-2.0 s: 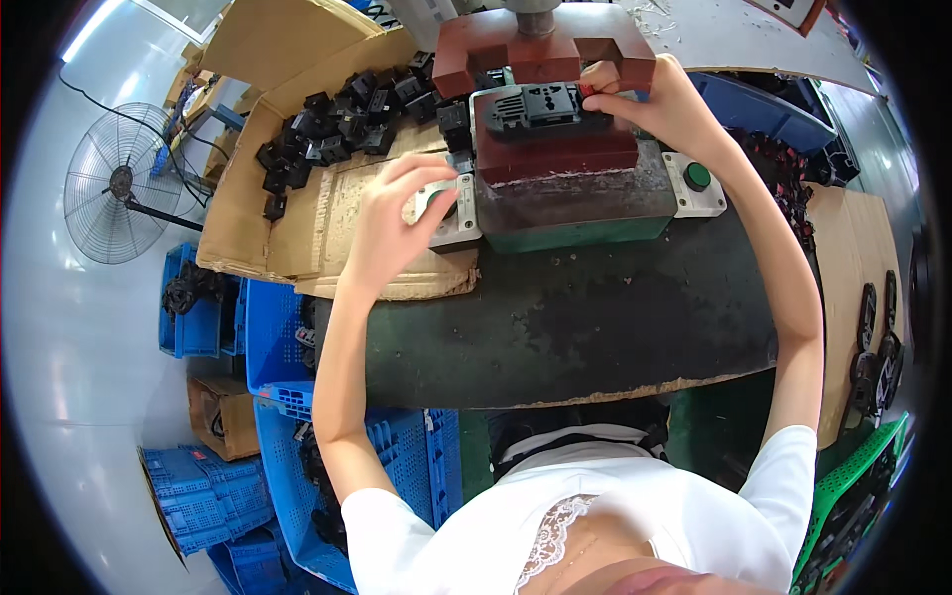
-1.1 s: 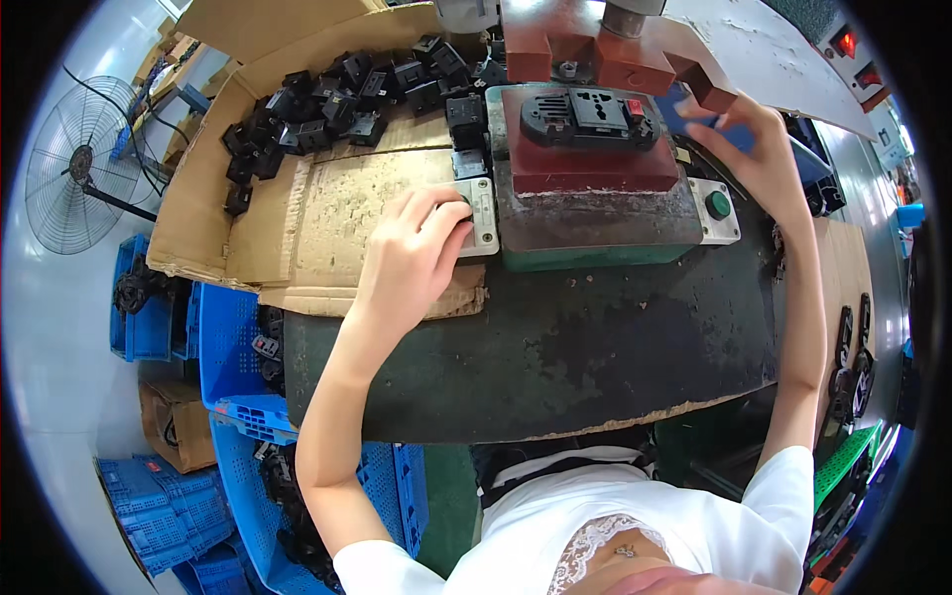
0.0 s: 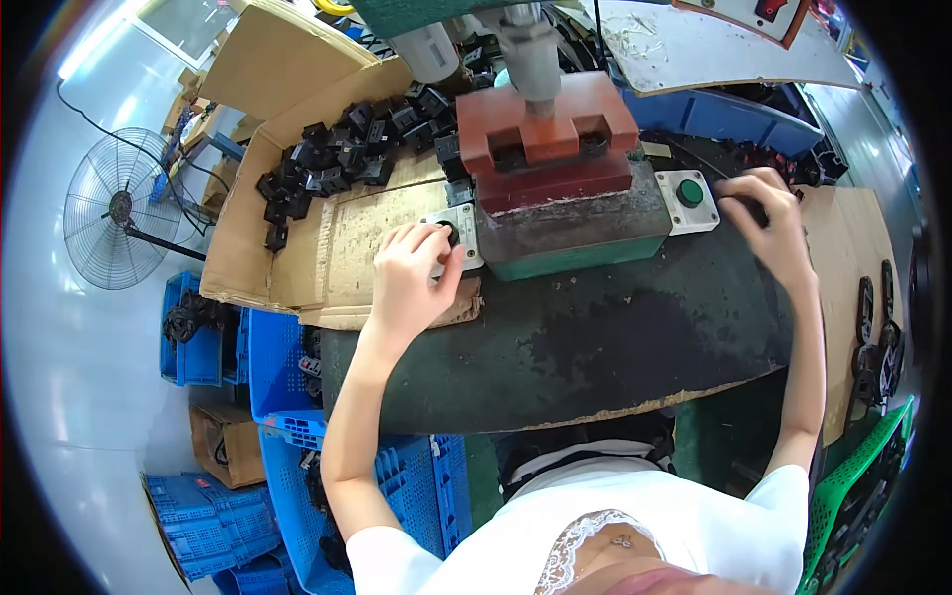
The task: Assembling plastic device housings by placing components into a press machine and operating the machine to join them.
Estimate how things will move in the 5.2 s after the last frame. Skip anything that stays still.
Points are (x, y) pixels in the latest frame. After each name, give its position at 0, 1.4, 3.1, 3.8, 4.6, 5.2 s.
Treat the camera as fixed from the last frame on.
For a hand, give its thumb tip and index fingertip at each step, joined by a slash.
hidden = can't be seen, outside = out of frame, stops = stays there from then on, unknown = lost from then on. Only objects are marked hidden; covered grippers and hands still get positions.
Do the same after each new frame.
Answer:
black oval housing panel: hidden (851, 274) (547, 139) stops
black square socket module: hidden hidden hidden hidden (429, 158) (504, 117)
left hand: (452, 249)/(446, 247) (311, 334)/(275, 306) (382, 148)/(372, 153) (398, 214)/(428, 183) (444, 185)/(417, 134) (531, 125)/(509, 77)
right hand: (738, 203)/(738, 188) (847, 246)/(849, 236) (744, 174)/(730, 147) (762, 151)/(758, 144) (744, 161)/(744, 147) (602, 130)/(588, 97)

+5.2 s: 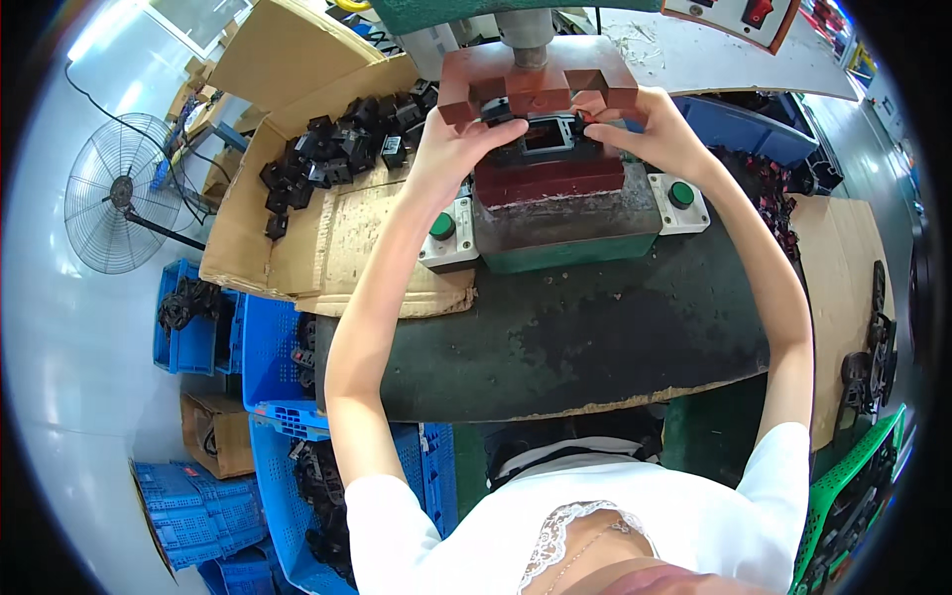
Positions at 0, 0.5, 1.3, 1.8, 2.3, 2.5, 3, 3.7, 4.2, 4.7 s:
black oval housing panel: (544, 138) (544, 138) (544, 138) (544, 138) (544, 138) (544, 138) (533, 133) (265, 337) (259, 366) hidden
black square socket module: (498, 115) (535, 128) (535, 135) (535, 135) (535, 135) (535, 135) (536, 133) (262, 340) (253, 371) hidden
red rocker switch: (586, 120) (575, 121) (568, 126) (568, 126) (568, 126) (568, 126) (567, 117) (279, 318) (261, 351) hidden
black oval housing panel: hidden hidden hidden hidden hidden hidden (874, 277) (666, 136) (649, 113) (561, 127)
left hand: (525, 125)/(507, 78) (546, 149)/(525, 106) (457, 203)/(446, 183) (445, 236)/(438, 223) (429, 235)/(426, 224) (470, 198)/(454, 152) (535, 169)/(508, 117) (276, 357)/(239, 331) (278, 378)/(238, 361) (261, 371)/(239, 352)
right hand: (594, 131)/(581, 100) (585, 131)/(577, 113) (677, 170)/(671, 153) (689, 207)/(685, 187) (766, 203)/(764, 182) (888, 298)/(901, 293) (887, 281)/(888, 270) (715, 100)/(684, 82) (638, 56)/(623, 55) (535, 109)/(528, 110)

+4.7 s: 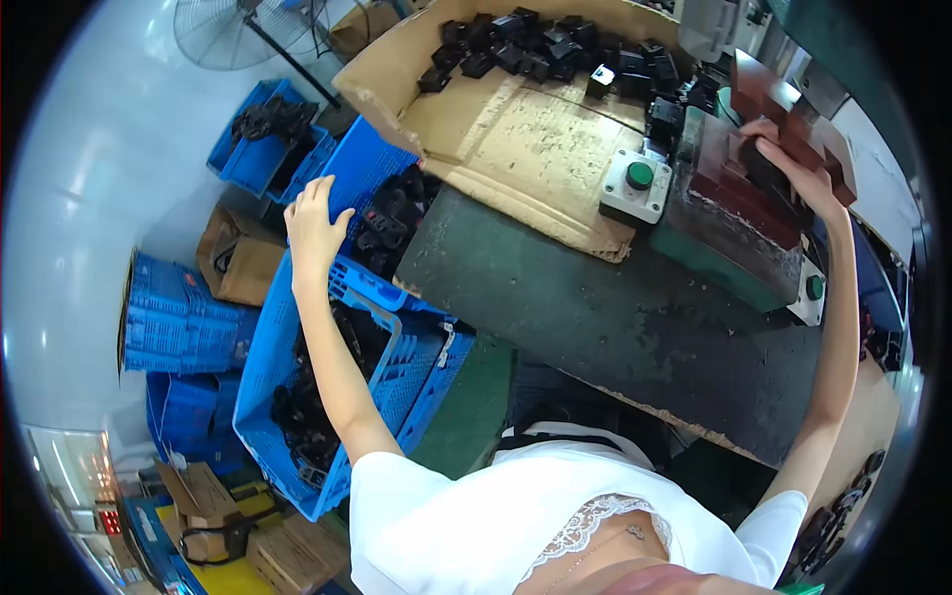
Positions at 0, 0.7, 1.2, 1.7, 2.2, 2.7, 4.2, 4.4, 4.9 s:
black oval housing panel: (771, 173) (752, 166) (762, 170) stops
black square socket module: hidden hidden hidden hidden (605, 115) (720, 126) (764, 162) stops
red rocker switch: hidden hidden hidden hidden hidden hidden (852, 277) (851, 277) (840, 260)
left hand: (344, 208)/(331, 178) (608, 88)/(587, 75) (622, 70)/(591, 65) (605, 103)/(612, 83) (593, 129)/(616, 94) (712, 131)/(712, 100) (748, 174)/(755, 146) (740, 176)/(754, 150) (652, 182)/(661, 164)
right hand: (759, 143)/(748, 137) (790, 190)/(771, 157) (886, 304)/(879, 291) (847, 284)/(852, 273) (837, 289)/(842, 276) (832, 294)/(837, 279) (845, 286)/(857, 261) (846, 287)/(869, 257) (836, 270)/(842, 251)

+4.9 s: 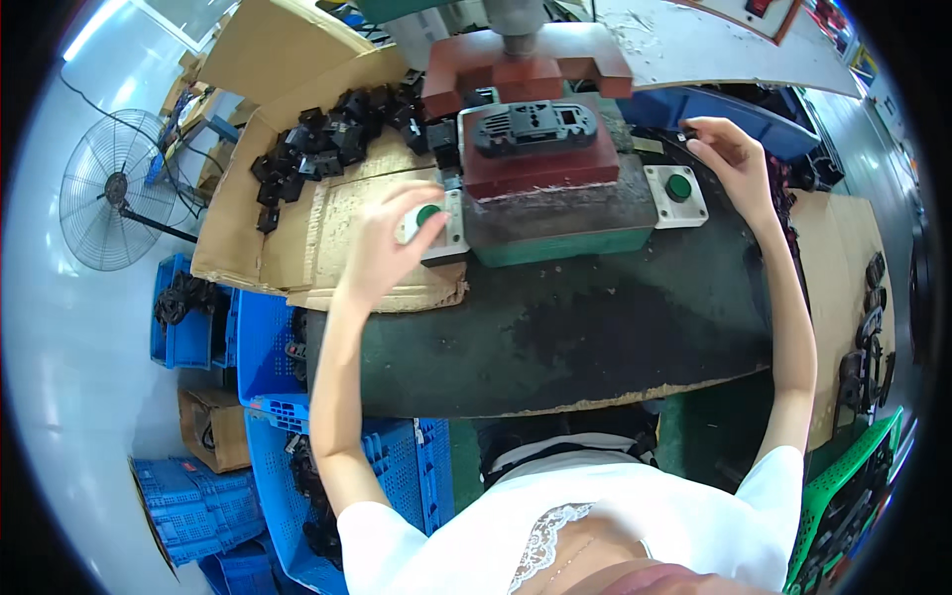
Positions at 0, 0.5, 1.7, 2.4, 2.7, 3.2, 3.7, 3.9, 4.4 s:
black oval housing panel: (535, 128) (535, 128) (535, 128) (535, 128) (535, 128) (535, 128) (524, 125) (524, 136) (372, 279)
black square socket module: (533, 120) (533, 120) (533, 120) (533, 120) (533, 120) (533, 120) (526, 121) (525, 134) (370, 278)
red rocker switch: (689, 134) (567, 107) (568, 113) (568, 113) (568, 113) (568, 113) (556, 112) (560, 120) (398, 259)
black oval housing panel: hidden hidden (864, 265) (864, 265) (864, 265) (887, 285) (862, 237) (861, 231) (643, 234)
left hand: (440, 218)/(439, 196) (437, 234)/(437, 224) (425, 239)/(423, 229) (443, 250)/(432, 247) (452, 246)/(437, 242) (458, 161)/(451, 163) (509, 152)/(492, 111) (506, 167)/(486, 121) (388, 305)/(342, 257)
right hand: (693, 146)/(686, 124) (579, 115)/(582, 99) (605, 114)/(601, 103) (680, 197)/(683, 188) (680, 203)/(683, 194) (879, 281)/(889, 264) (851, 254)/(866, 220) (852, 230)/(875, 201) (657, 263)/(700, 223)

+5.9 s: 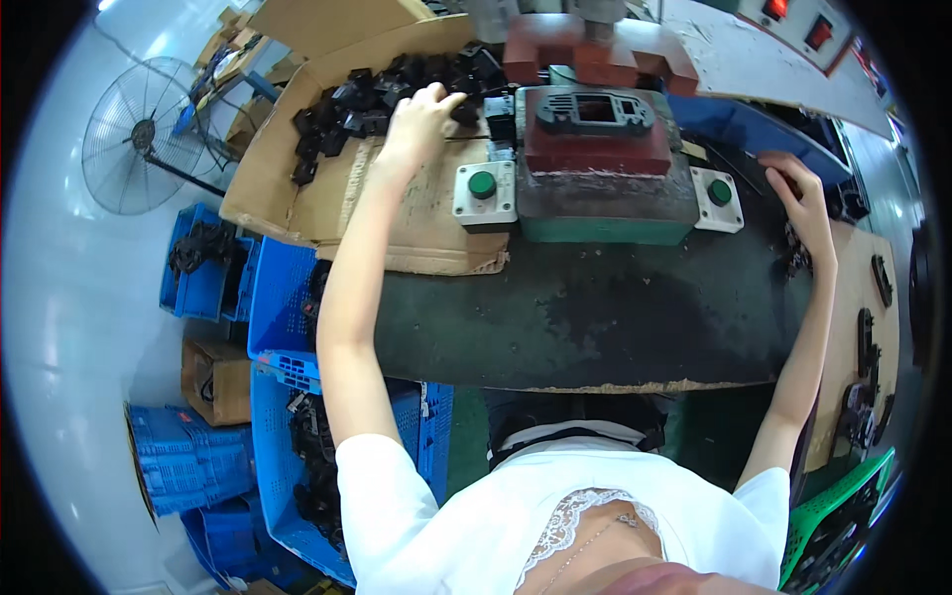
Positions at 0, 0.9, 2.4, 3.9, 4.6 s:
black square socket module: (464, 113) (441, 115) (588, 107) stops
red rocker switch: hidden hidden (764, 166) (627, 104) (628, 102)
left hand: (446, 124)/(460, 98) (428, 127)/(438, 97) (573, 130)/(579, 100) (507, 147)/(507, 120) (479, 203)/(467, 187)
right hand: (771, 173)/(766, 165) (796, 219)/(783, 202) (763, 173)/(767, 155) (636, 109)/(633, 96) (708, 136)/(704, 122)

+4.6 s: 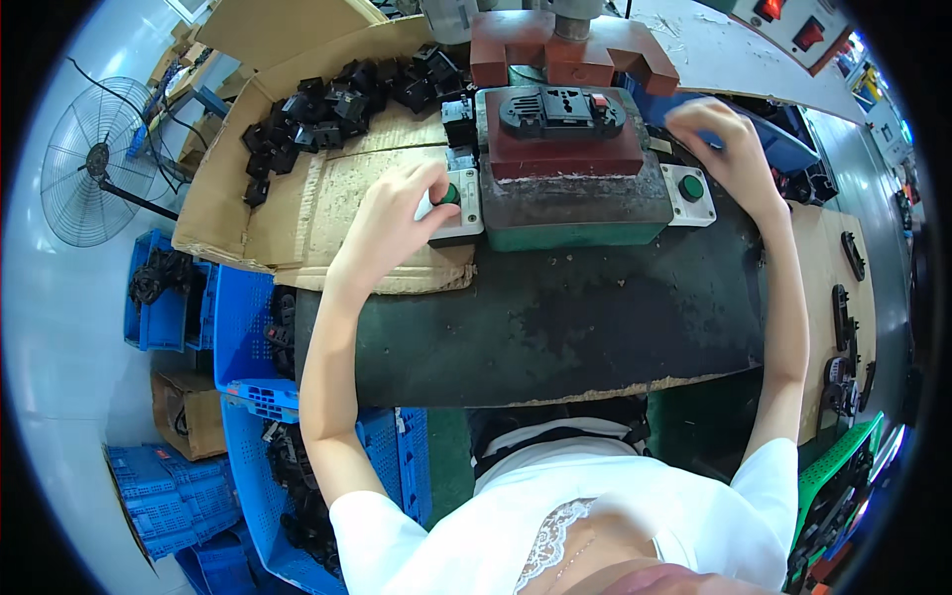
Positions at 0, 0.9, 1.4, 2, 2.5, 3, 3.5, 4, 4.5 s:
black oval housing panel: (562, 112) (562, 112) (559, 111) (556, 111) (556, 111) (570, 132) (567, 177) (410, 206) (255, 321)
black square socket module: (564, 104) (564, 104) (558, 106) (551, 108) (556, 107) (566, 129) (564, 173) (410, 205) (254, 319)
red rocker switch: (599, 101) (599, 101) (590, 104) (579, 107) (582, 108) (610, 126) (615, 173) (458, 183) (266, 301)
black oval housing panel: (854, 254) (854, 254) (854, 254) (848, 250) (829, 228) (812, 212) (821, 215) (578, 151) (536, 116)
left hand: (447, 211)/(433, 195) (459, 228)/(432, 227) (455, 218)/(436, 218) (503, 116)/(491, 84) (545, 140)/(538, 91) (561, 167)/(559, 99) (562, 221)/(562, 131) (414, 239)/(354, 161) (261, 335)/(219, 311)
right hand: (683, 134)/(679, 119) (694, 196)/(699, 181) (710, 208)/(711, 204) (841, 252)/(861, 252) (823, 208)/(830, 216) (829, 228)/(822, 219) (817, 228)/(824, 217) (597, 187)/(563, 160) (589, 130)/(556, 99)

